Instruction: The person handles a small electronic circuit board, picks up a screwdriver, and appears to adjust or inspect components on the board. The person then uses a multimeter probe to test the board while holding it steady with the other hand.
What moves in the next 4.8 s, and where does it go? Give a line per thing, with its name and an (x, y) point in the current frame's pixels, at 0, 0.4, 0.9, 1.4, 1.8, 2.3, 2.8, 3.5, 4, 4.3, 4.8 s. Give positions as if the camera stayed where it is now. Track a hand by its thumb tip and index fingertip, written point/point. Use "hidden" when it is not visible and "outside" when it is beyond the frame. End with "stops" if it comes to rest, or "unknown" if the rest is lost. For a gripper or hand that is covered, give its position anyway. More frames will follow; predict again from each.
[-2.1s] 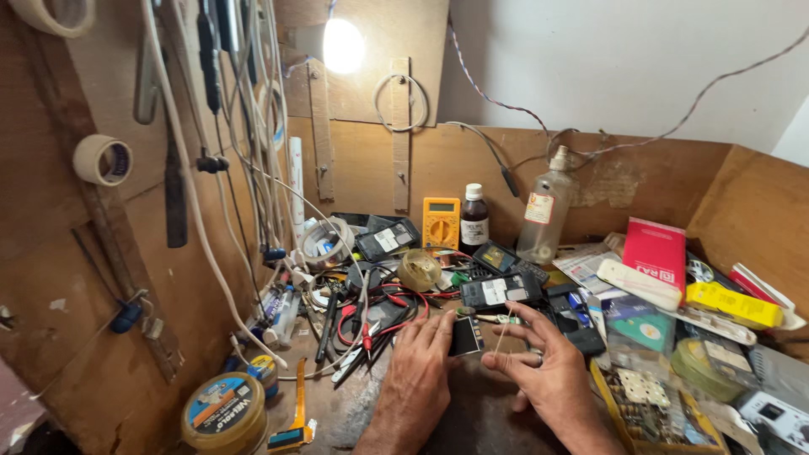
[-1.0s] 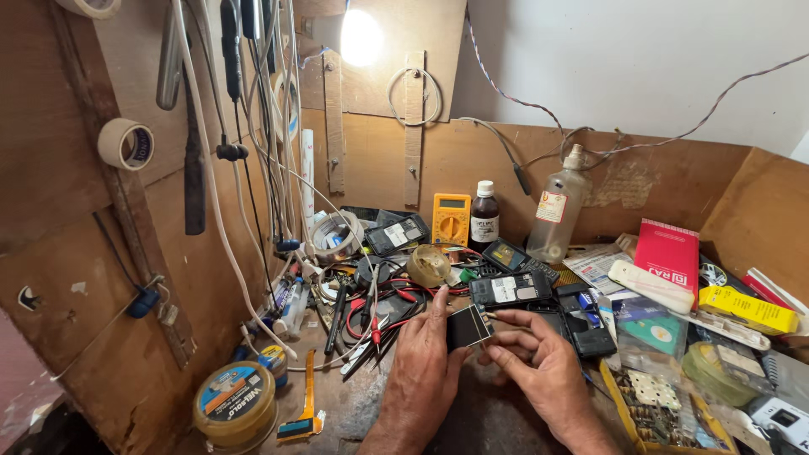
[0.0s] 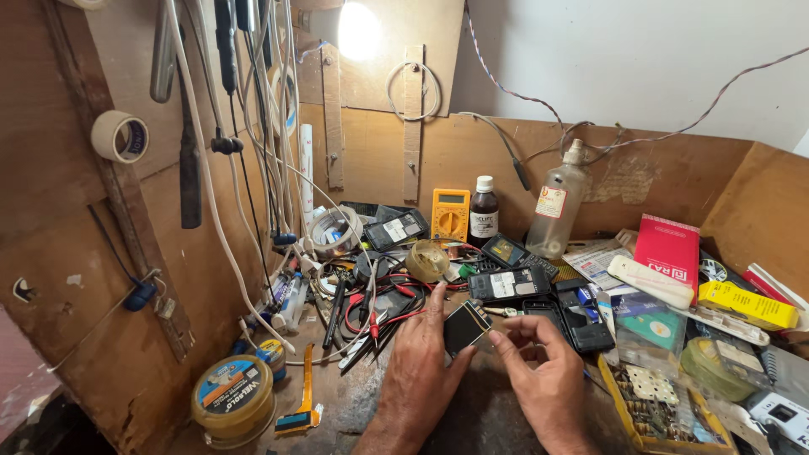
phone circuit board with screen and white keypad: (460, 330) (463, 333) (457, 328) (461, 332) (464, 333) (462, 332) (465, 335) (452, 315) (458, 323) (450, 323) (449, 328)
left hand: (470, 353)/(436, 281) (473, 358)/(444, 285) (468, 348)/(431, 282) (480, 353)/(438, 284) (481, 353)/(442, 286) (477, 350)/(440, 285) (475, 356)/(440, 283) (465, 323)/(424, 275) (435, 291)/(465, 299) (426, 294)/(460, 298) (427, 296)/(453, 303)
right hand: (495, 336)/(505, 326) (479, 340)/(489, 340) (489, 337)/(495, 329) (490, 335)/(495, 330) (492, 333)/(497, 329) (495, 336)/(499, 337) (504, 327)/(499, 327) (511, 321)/(512, 309) (503, 323)/(504, 320) (502, 325)/(502, 326) (451, 371)/(466, 333)

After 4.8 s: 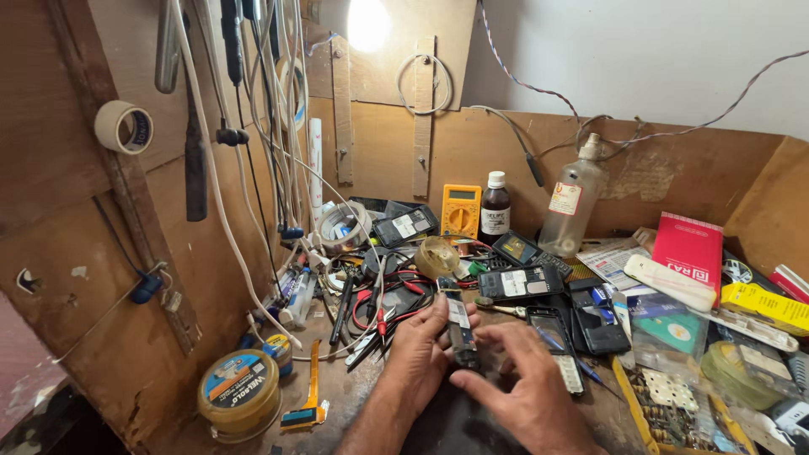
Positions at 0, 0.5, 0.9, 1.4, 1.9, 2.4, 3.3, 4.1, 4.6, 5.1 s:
phone circuit board with screen and white keypad: (459, 329) (473, 316) (463, 329) (470, 339) (471, 339) (472, 340) (492, 350) (483, 338) stops
black phone front cover with keypad: (557, 353) (559, 345) (561, 339) (562, 333) (638, 313) (601, 287) (609, 295) stops
blue screwdriver: (592, 374) (592, 374) (592, 374) (592, 374) (592, 374) (592, 374) (592, 374) (559, 326) (590, 375) (590, 377)
left hand: (437, 296)/(464, 303) (456, 311)/(453, 307) (447, 320)/(433, 293) (454, 322)/(433, 307) (451, 324)/(432, 299) (446, 326)/(438, 308) (477, 328)/(483, 314) (569, 376)/(590, 367) (549, 382)/(565, 376) (545, 385)/(585, 356)
right hand: (461, 373)/(477, 335) (497, 342)/(498, 325) (519, 336)/(540, 321) (540, 359)/(581, 340) (624, 327)/(675, 314) (585, 303)/(623, 282) (674, 366)/(686, 364) (685, 369)/(673, 351) (696, 374)/(682, 348) (692, 354)/(700, 346)

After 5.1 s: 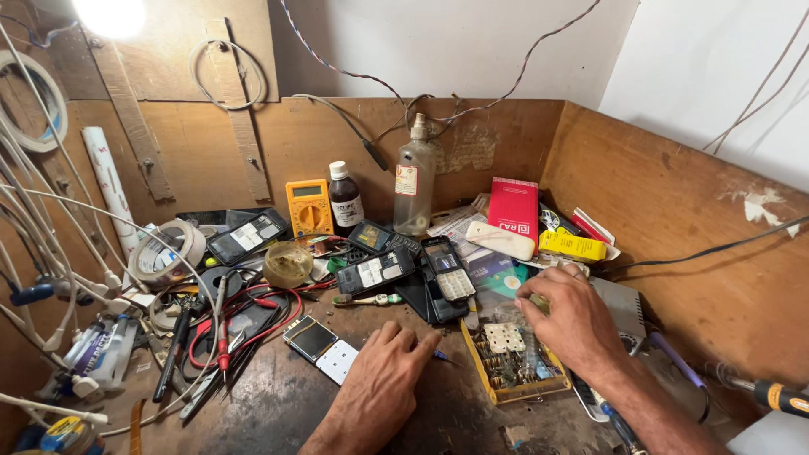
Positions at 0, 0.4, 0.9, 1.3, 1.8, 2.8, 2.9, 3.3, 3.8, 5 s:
blue screwdriver: (436, 354) (436, 357) (393, 339) (426, 325) stops
white perforated keypad membrane: (503, 337) (503, 337) (503, 337) (503, 337) (500, 336) (499, 330) (498, 332) (498, 320) (532, 320) (521, 332)
left hand: (399, 374)/(432, 333) (407, 373)/(428, 348) (436, 374)/(453, 351) (438, 374)/(450, 356) (439, 374)/(454, 353) (440, 380)/(455, 358) (439, 382)/(457, 358) (438, 387)/(456, 358) (440, 383)/(455, 360) (445, 395)/(453, 372)
right hand: (518, 305)/(523, 296) (519, 313)/(527, 304) (531, 344)/(541, 342) (543, 348)/(544, 340) (486, 351)/(506, 319) (494, 335)/(517, 330) (485, 345)/(515, 321) (495, 334)/(503, 312) (521, 328)/(527, 304) (535, 389)/(544, 379)

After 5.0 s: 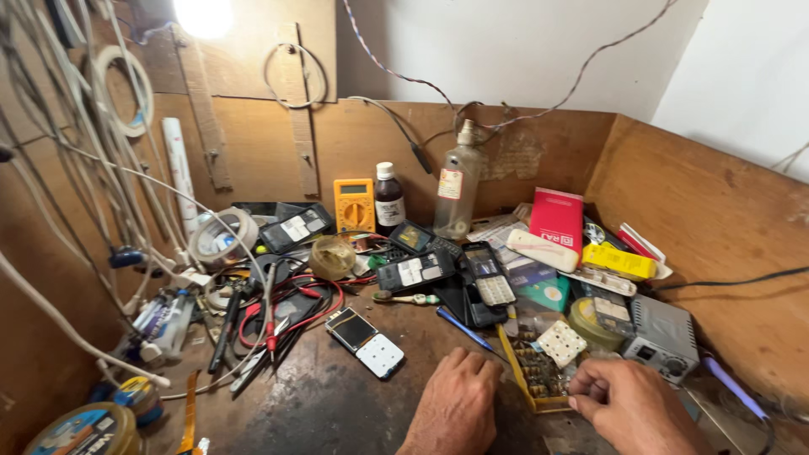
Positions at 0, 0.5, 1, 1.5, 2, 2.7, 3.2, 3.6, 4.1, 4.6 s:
left hand: (481, 400)/(490, 378) (481, 406)/(494, 378) (477, 405)/(491, 377) (376, 324)/(390, 303) (347, 372)/(392, 317) (373, 359)/(369, 312) (371, 361)/(365, 323) stops
right hand: (573, 405)/(584, 395) (572, 406)/(576, 395) (588, 370)/(599, 366) (462, 364)/(458, 348) (432, 394)/(433, 381) (436, 381)/(436, 369) (438, 356)/(440, 352) (429, 364)/(440, 356) (404, 354)/(405, 344) (401, 352)/(400, 343)

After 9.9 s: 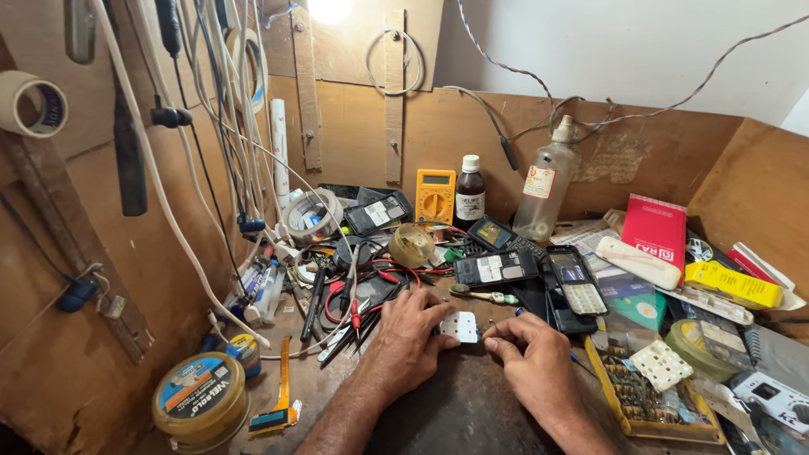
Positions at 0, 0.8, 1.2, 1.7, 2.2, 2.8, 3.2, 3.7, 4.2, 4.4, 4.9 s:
right hand: (491, 341)/(492, 338) (490, 341)/(493, 337) (488, 339)/(492, 337) (485, 339)/(488, 336) (490, 334)/(483, 322) (515, 328)/(520, 314) (485, 325)/(485, 324) (483, 324)/(482, 333) (472, 331)/(482, 338) stops

